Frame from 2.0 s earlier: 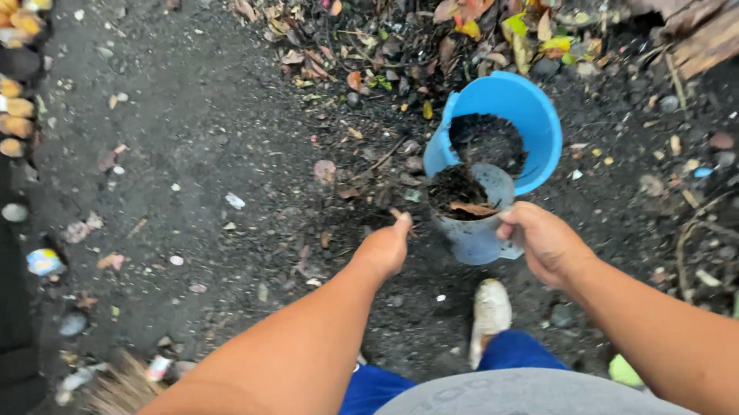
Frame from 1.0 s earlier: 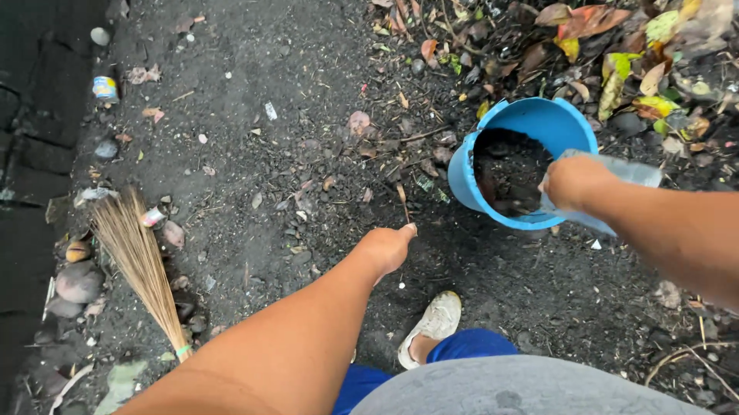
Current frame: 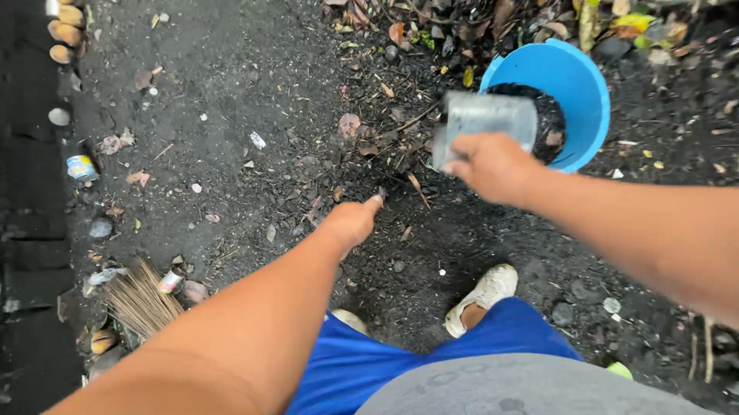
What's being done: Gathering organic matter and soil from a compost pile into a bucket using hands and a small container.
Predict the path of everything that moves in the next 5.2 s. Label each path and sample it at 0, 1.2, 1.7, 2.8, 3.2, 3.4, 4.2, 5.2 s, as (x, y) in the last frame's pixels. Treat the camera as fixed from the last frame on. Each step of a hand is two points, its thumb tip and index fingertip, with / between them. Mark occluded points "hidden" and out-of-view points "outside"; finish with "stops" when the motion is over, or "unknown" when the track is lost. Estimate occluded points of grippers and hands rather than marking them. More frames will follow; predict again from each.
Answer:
translucent plastic pitcher: (487, 129) (441, 175) (428, 179) (380, 167) (518, 141) (579, 129) (513, 132) (355, 213)
left hand: (379, 199)/(365, 218) (345, 194)/(338, 207) (340, 156)/(329, 155) (358, 132)/(358, 129) (385, 195)/(373, 205) (387, 211)/(376, 219) (357, 226)/(347, 236) (304, 196)/(297, 203)
right hand: (449, 170)/(459, 162) (412, 178)/(424, 177) (399, 178)/(409, 180) (393, 160)/(396, 167) (530, 128)/(535, 139) (535, 120)/(554, 119) (482, 126)/(504, 129) (323, 212)/(334, 218)

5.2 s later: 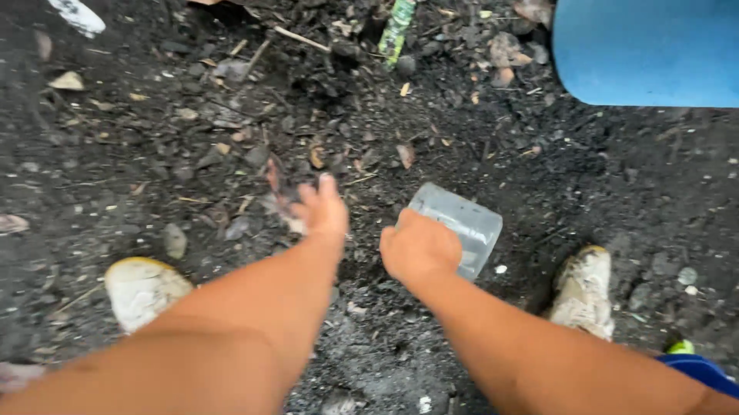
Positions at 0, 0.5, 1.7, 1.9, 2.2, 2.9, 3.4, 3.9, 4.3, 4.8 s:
translucent plastic pitcher: (457, 228) (481, 205) outside outside (616, 175) (523, 168) (516, 175) outside outside outside
left hand: (338, 180)/(318, 185) (477, 159)/(467, 172) (524, 216)/(480, 231) (517, 210)/(476, 233) (458, 198)/(433, 210) (408, 53)/(389, 58) (555, 106)/(531, 97) (666, 238)/(593, 227) outside/(704, 262) outside/(663, 263)
right hand: (393, 229)/(408, 233) (499, 202)/(493, 206) outside outside (611, 166)/(628, 164) (453, 145)/(462, 152) (548, 160)/(546, 170) outside outside outside

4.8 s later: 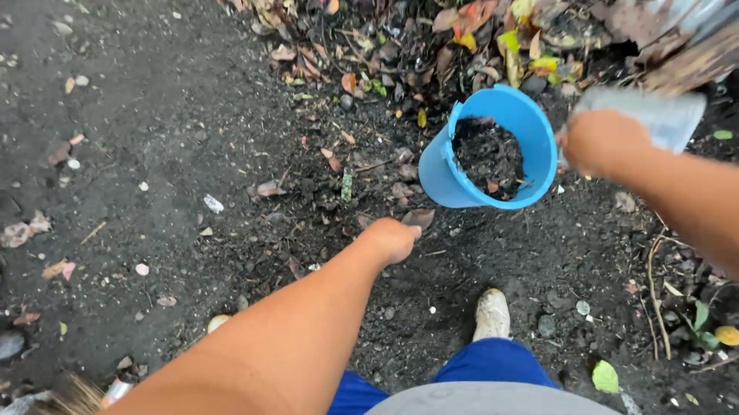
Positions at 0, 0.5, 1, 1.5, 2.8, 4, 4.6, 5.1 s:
translucent plastic pitcher: (641, 121) (477, 244) (474, 230) (429, 318) (374, 258) (378, 235) (447, 215) (547, 188)
left hand: (418, 234)/(403, 238) (424, 227)/(405, 235) (414, 226)/(399, 235) (380, 263)/(371, 274) (349, 282)/(348, 286) (365, 202)/(365, 203) (424, 173)/(425, 167) (448, 223)/(441, 226)
right hand: (559, 150)/(571, 147) (493, 220)/(487, 227) (475, 223)/(475, 234) (425, 290)/(427, 299) (383, 240)/(383, 246) (383, 206)/(384, 211) (479, 203)/(480, 208) (540, 152)/(554, 159)

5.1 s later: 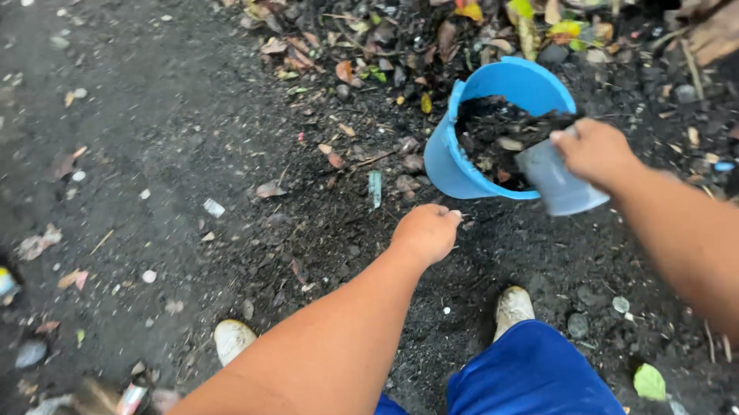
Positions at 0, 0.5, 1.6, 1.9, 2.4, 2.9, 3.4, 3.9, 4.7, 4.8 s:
translucent plastic pitcher: (561, 173) (606, 71) (428, 264) (412, 239) (328, 236) (387, 224) (587, 209) (687, 87) (570, 253) (570, 258)
left hand: (455, 211)/(446, 214) (431, 223)/(420, 225) (339, 265)/(336, 279) (298, 246)/(279, 250) (314, 209)/(324, 220) (345, 220)/(338, 206) (470, 216)/(449, 211) (491, 223)/(465, 219) (510, 264)/(486, 256) (525, 265)/(502, 259)
right hand: (554, 133)/(568, 141) (547, 133)/(547, 123) (415, 255)/(426, 258) (376, 243)/(388, 239) (315, 219)/(321, 222) (408, 216)/(411, 223) (555, 179)/(569, 171) (605, 155)/(600, 153) (641, 252)/(618, 252) (620, 261)/(597, 259)

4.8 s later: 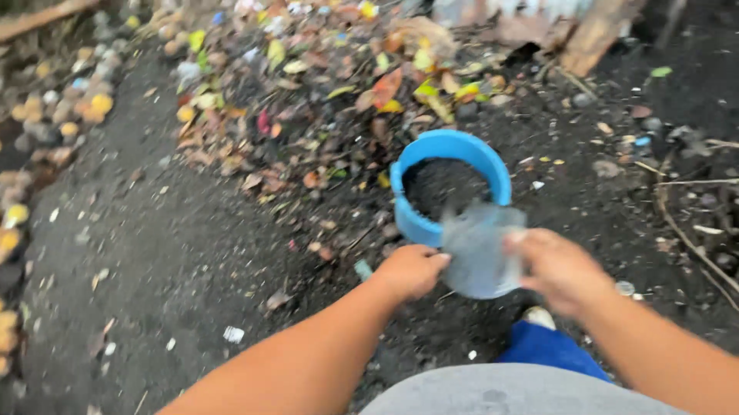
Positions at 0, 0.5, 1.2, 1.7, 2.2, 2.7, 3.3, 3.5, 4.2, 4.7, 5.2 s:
translucent plastic pitcher: (483, 250) (510, 218) (490, 256) (445, 243) (448, 218) (405, 205) (381, 199) (386, 196) (388, 189) (389, 177) (387, 194)
left hand: (447, 263)/(440, 266) (473, 250)/(462, 246) (476, 277)/(467, 280) (475, 264)/(468, 290) (450, 239)/(469, 253) (425, 230)/(414, 246) (398, 216)/(389, 229) (397, 215)/(387, 226) (397, 208)/(391, 220) (398, 199)/(393, 214) (398, 211)/(391, 226)
right hand: (514, 241)/(506, 246) (539, 246)/(527, 249) (520, 264)/(510, 269) (482, 277)/(483, 280) (481, 276)/(470, 263) (473, 198)/(475, 206) (441, 189)/(445, 202) (440, 184)/(437, 200) (437, 208)/(425, 189) (432, 190)/(448, 165) (432, 176)/(434, 153)

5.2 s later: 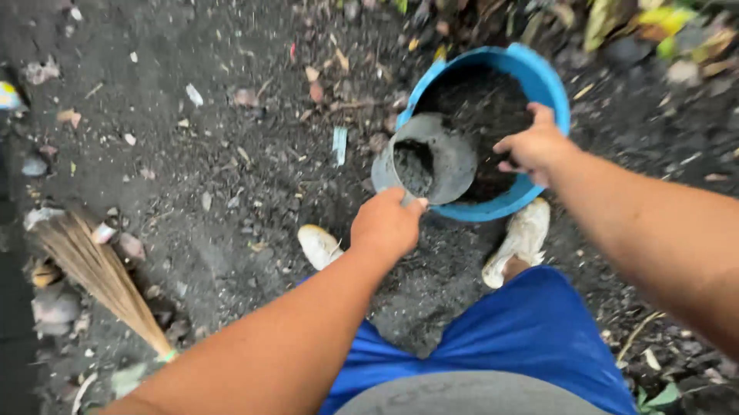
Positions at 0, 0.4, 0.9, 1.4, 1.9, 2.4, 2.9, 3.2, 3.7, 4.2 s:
translucent plastic pitcher: (424, 161) (442, 187) (430, 209) (452, 231) (454, 224) (440, 222) (437, 257) (429, 251) (454, 220) (592, 198)
dry brown leaf: hidden hidden hidden (636, 241) (727, 195) (541, 92) stops
left hand: (424, 200)/(404, 206) (439, 231)/(416, 231) (426, 254)/(398, 241) (434, 264)/(405, 248) (437, 254)/(406, 244) (445, 242)/(423, 235) (435, 250)/(427, 251) (439, 220)/(429, 232) (469, 222)/(477, 231) (404, 234)/(410, 243)
right hand: (500, 145)/(526, 107) (529, 173)/(575, 100) (608, 192)/(654, 78) (565, 221)/(597, 128) outside/(679, 106) (499, 290)/(493, 226) (460, 334)/(439, 259) (447, 317)/(469, 252) (470, 273)/(468, 248) (573, 165)/(595, 129)

